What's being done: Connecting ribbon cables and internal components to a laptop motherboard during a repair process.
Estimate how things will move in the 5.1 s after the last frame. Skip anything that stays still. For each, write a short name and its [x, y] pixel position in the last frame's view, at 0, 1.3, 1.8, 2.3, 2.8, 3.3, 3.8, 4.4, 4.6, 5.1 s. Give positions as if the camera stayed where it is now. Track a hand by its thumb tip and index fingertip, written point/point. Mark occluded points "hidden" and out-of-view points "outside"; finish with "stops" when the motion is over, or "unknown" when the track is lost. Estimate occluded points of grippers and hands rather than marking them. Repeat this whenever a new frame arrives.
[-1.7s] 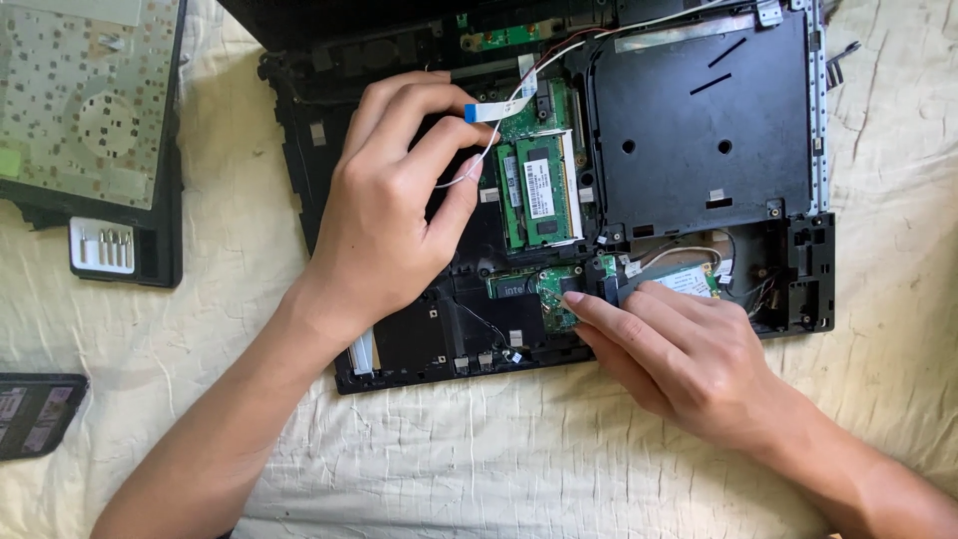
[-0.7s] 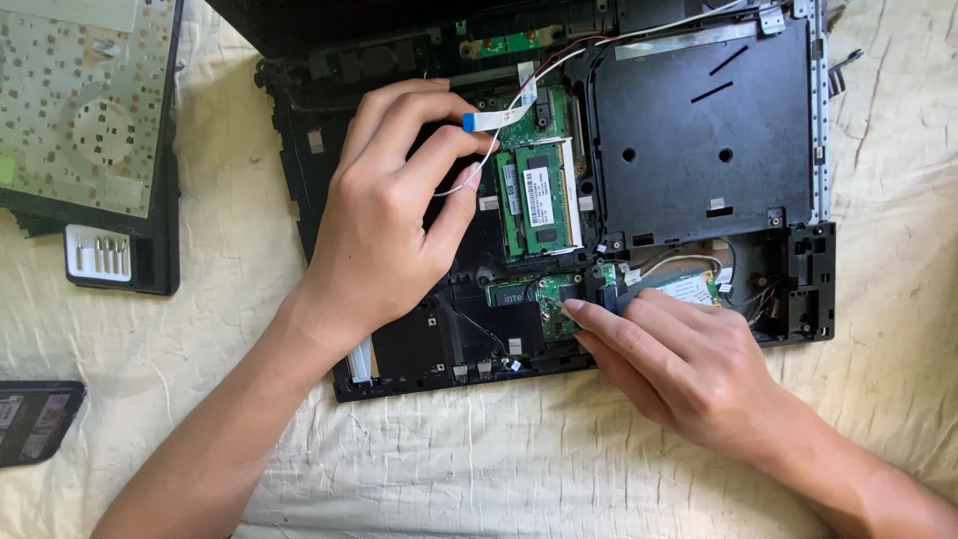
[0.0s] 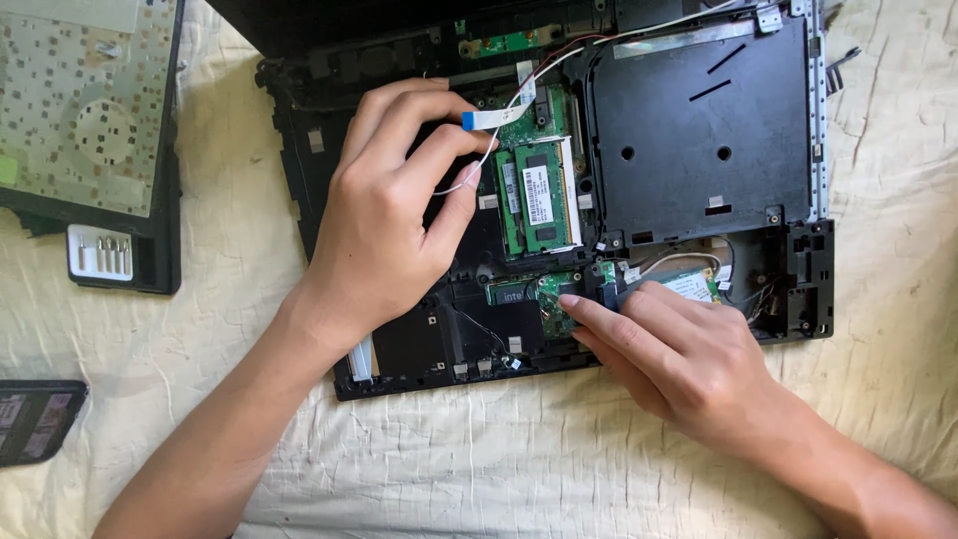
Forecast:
right hand: [584, 327]/[575, 292] [579, 327]/[570, 296] [580, 326]/[570, 293] [579, 324]/[570, 293] [577, 323]/[571, 292] [578, 322]/[572, 290] [583, 317]/[576, 290] [597, 321]/[593, 301] [599, 320]/[594, 300] [594, 325]/[591, 307]

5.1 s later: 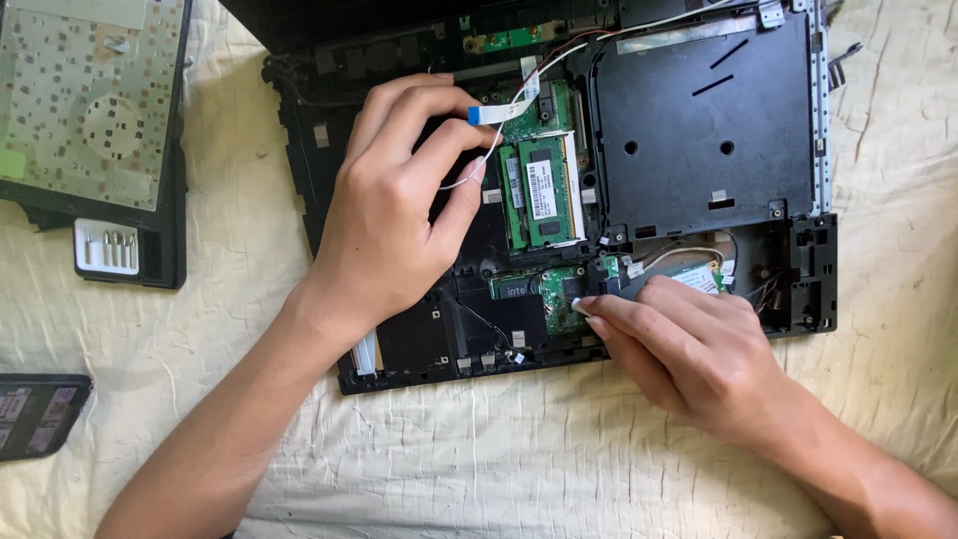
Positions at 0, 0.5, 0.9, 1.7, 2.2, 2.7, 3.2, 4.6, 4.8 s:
right hand: [596, 319]/[593, 301] [601, 320]/[598, 303] [601, 317]/[599, 304] [603, 318]/[602, 304] [607, 324]/[603, 313] stops

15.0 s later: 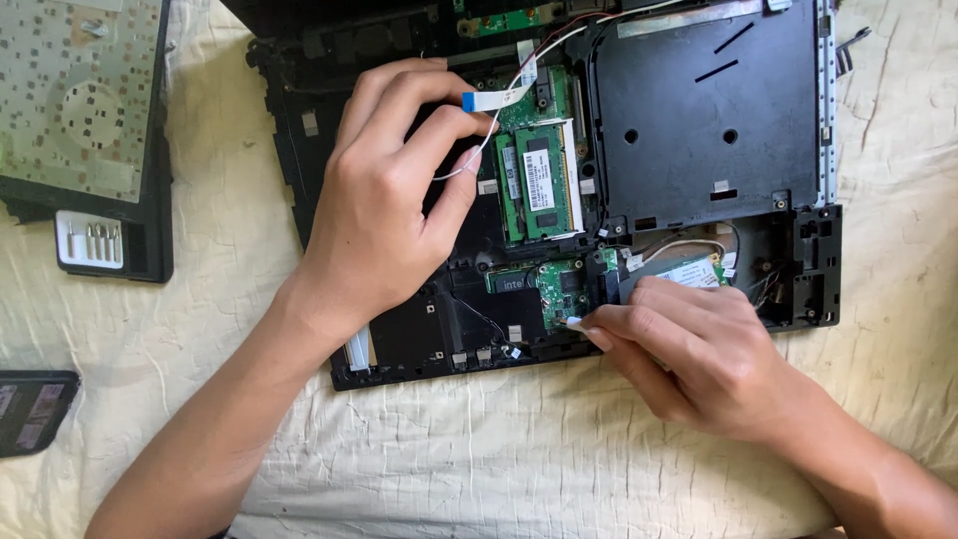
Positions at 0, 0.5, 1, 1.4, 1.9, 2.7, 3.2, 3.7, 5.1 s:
small white cleaning brush: [576, 323] [582, 323] [580, 322] [643, 326] [639, 336] [637, 335] stops
right hand: [591, 331]/[599, 324] [598, 329]/[603, 323] [597, 330]/[604, 321] [601, 347]/[614, 326] [591, 342]/[608, 326] [591, 343]/[603, 325] [591, 344]/[606, 326] [590, 345]/[604, 327] [585, 351]/[596, 331]

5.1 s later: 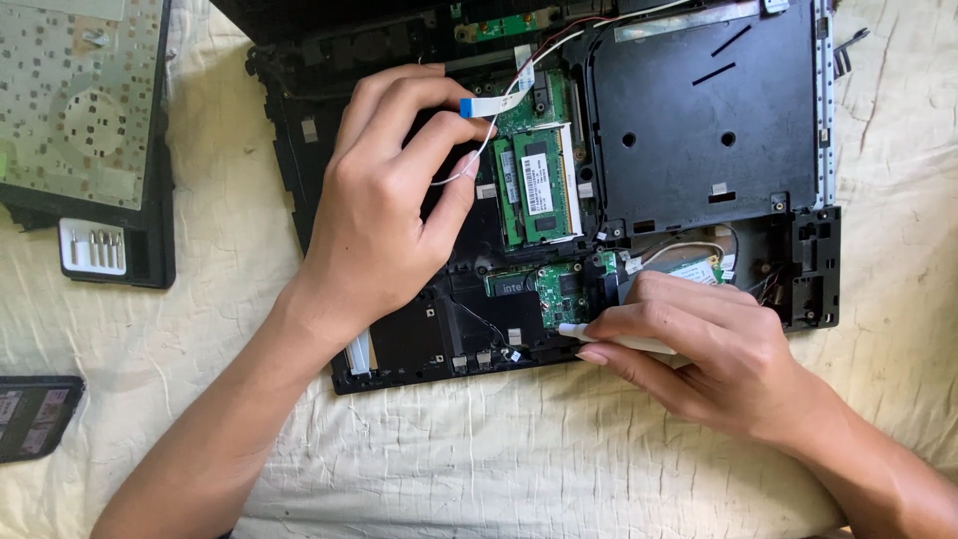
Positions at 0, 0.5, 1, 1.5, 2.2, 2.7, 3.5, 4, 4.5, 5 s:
right hand: [584, 355]/[594, 335] [582, 355]/[597, 338] [584, 357]/[598, 337] [595, 348]/[614, 320] [604, 340]/[617, 312] [602, 344]/[617, 312] [605, 342]/[619, 315] [601, 345]/[620, 319] [607, 337]/[633, 311] [602, 339]/[624, 325]

